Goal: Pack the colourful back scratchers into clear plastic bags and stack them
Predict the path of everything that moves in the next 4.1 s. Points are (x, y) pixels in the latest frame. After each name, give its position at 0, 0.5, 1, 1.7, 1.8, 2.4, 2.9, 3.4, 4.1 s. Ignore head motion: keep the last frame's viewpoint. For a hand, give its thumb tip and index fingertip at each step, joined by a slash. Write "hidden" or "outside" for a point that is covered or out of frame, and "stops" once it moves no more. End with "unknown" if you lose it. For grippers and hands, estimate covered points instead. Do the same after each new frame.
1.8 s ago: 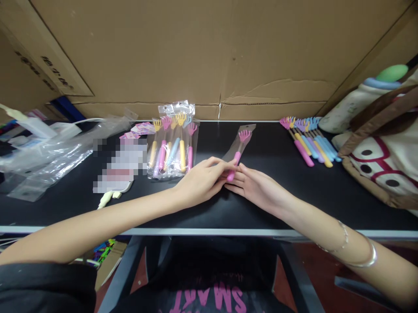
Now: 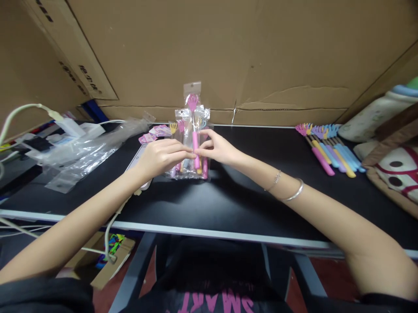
pink back scratcher in clear bag: (195, 130) (192, 149) (194, 149) (197, 146) stops
left hand: (189, 157)/(193, 158) (188, 162)/(190, 164) (188, 167)/(191, 165) (186, 164)/(192, 167) (186, 163)/(191, 167) (185, 164)/(190, 168) (186, 164)/(190, 168) (172, 151)/(177, 151) (105, 163)/(97, 155)
right hand: (193, 152)/(195, 136) (192, 159)/(193, 144) (192, 161)/(190, 148) (223, 166)/(218, 155) (235, 171)/(229, 161) (261, 181)/(251, 169) stops

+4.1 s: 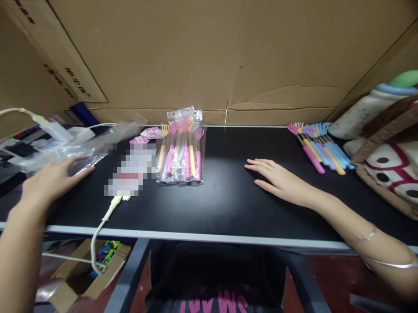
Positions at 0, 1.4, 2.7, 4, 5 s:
clear plastic bag: (80, 155) (232, 165) stops
left hand: (95, 167)/(86, 160) (208, 172)/(217, 161) (207, 171)/(215, 164) (204, 166)/(213, 167) (201, 163)/(207, 155)
right hand: (254, 181)/(244, 169) (256, 177)/(252, 154) (256, 179)/(251, 161) (256, 180)/(253, 164) (259, 178)/(257, 161)

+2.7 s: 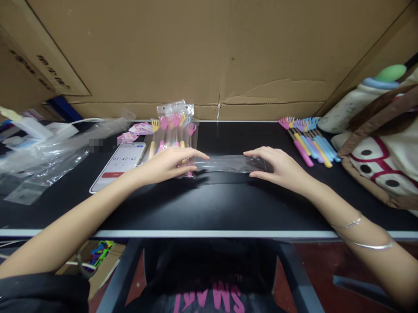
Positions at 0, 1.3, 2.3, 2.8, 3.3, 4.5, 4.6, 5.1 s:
clear plastic bag: (223, 163) (222, 163) (223, 161) (223, 163) (226, 154) (200, 140) (211, 155) (217, 169)
left hand: (198, 166)/(207, 160) (196, 161)/(204, 162) (193, 159)/(199, 150) (196, 166)/(200, 153) (196, 155)/(195, 157) (204, 192)/(208, 194) (204, 182)/(207, 185) (199, 182)/(204, 158)
right hand: (248, 173)/(244, 156) (248, 174)/(245, 158) (251, 172)/(249, 156) (253, 171)/(249, 155) (258, 158)/(256, 128) (232, 169)/(231, 166) (240, 171)/(236, 167) (243, 173)/(232, 165)

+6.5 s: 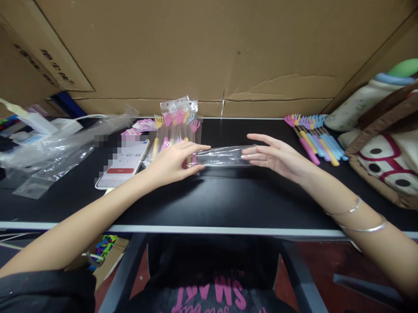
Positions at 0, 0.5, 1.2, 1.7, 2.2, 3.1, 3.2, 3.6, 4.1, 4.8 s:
pink back scratcher: (302, 141) (302, 141) (302, 141) (302, 141) (302, 140) (264, 148) (257, 153) (255, 150) (289, 139) (283, 150)
left hand: (203, 165)/(209, 149) (203, 167)/(209, 148) (215, 159)/(223, 145) (211, 158)/(218, 148) (208, 155)/(215, 148) (206, 157)/(213, 149) (206, 158)/(213, 149) (206, 158)/(214, 148) (204, 155)/(212, 145) (205, 155)/(211, 145)
right hand: (254, 147)/(248, 136) (253, 149)/(250, 139) (257, 145)/(254, 136) (255, 146)/(253, 137) (295, 124)/(293, 121) (266, 151)/(262, 147) (261, 155)/(257, 150) (260, 151)/(263, 152) (291, 141)/(289, 142) (285, 155)/(279, 154)

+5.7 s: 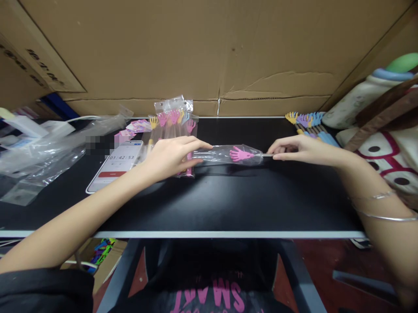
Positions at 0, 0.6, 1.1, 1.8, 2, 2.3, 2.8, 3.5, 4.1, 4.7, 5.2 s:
clear plastic bag: (216, 155) (214, 157) (215, 160) (216, 160) (216, 161) (218, 163) (221, 159) (221, 160) (219, 156) (219, 161) (221, 152)
pink back scratcher: (270, 155) (258, 157) (252, 159) (245, 159) (242, 159) (239, 161) (241, 157) (240, 158) (243, 152) (229, 159) (237, 152)
left hand: (202, 159)/(208, 148) (204, 161)/(210, 149) (206, 164)/(213, 152) (205, 168)/(215, 152) (205, 170)/(217, 151) (207, 171)/(218, 153) (207, 167)/(214, 143) (207, 165)/(213, 150) (202, 161)/(207, 146) (205, 165)/(212, 150) (196, 160)/(197, 136)
right hand: (272, 160)/(267, 159) (262, 161)/(258, 160) (255, 162)/(253, 160) (249, 166)/(248, 161) (250, 163)/(247, 161) (248, 165)/(244, 161) (248, 162)/(257, 154) (246, 165)/(252, 153) (265, 155)/(262, 157) (248, 163)/(247, 162) (259, 155)/(258, 155)

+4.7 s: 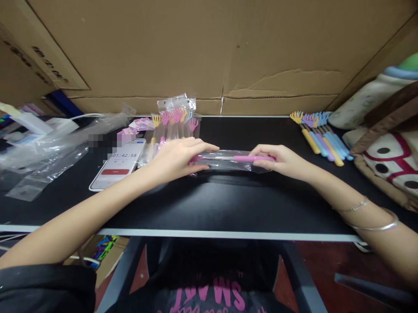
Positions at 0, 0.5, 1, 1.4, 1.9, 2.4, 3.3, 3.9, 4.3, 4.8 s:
clear plastic bag: (222, 161) (224, 151) (227, 151) (226, 150) (229, 144) (230, 143) (230, 148) (230, 141) (231, 144) (250, 124)
pink back scratcher: (232, 158) (241, 151) (246, 151) (243, 152) (246, 144) (237, 145) (230, 149) (234, 142) (235, 145) (253, 124)
left hand: (207, 164)/(215, 149) (199, 159)/(200, 135) (191, 158)/(190, 153) (194, 158)/(191, 155) (193, 155)/(193, 152) (194, 154)/(196, 152) (198, 158)/(198, 153) (204, 152)/(199, 151) (207, 160)/(206, 156) (214, 138)/(216, 134)
right hand: (251, 163)/(250, 162) (263, 155)/(262, 155) (270, 152)/(269, 151) (267, 154)/(267, 151) (292, 127)/(279, 134) (289, 126)/(274, 134) (281, 132)/(262, 139) (276, 130)/(258, 128) (284, 122)/(258, 128) (312, 105)/(284, 106)

